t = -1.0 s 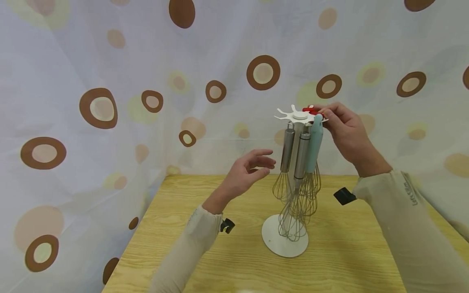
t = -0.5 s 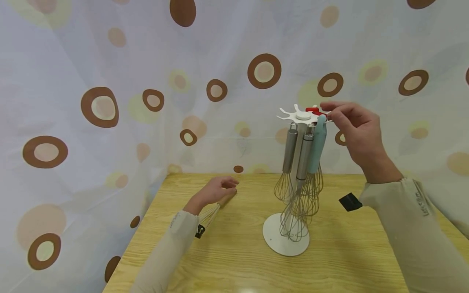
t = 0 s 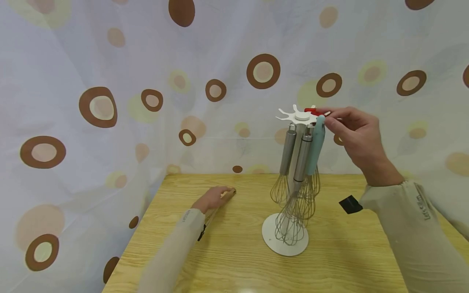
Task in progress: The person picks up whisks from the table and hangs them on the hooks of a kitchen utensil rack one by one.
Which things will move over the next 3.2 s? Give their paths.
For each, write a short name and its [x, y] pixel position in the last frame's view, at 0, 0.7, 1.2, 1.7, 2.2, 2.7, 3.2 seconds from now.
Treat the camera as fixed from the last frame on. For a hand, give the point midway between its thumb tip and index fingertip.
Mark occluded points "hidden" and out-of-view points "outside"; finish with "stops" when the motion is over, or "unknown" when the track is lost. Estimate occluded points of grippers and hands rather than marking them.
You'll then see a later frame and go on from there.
wooden-handled whisk: [219, 204] [220, 203] [223, 203] [231, 185] [254, 165] [268, 157] [276, 155]
left hand: [237, 191] [234, 196] [238, 195] [246, 174] [263, 151] [274, 141] [281, 141]

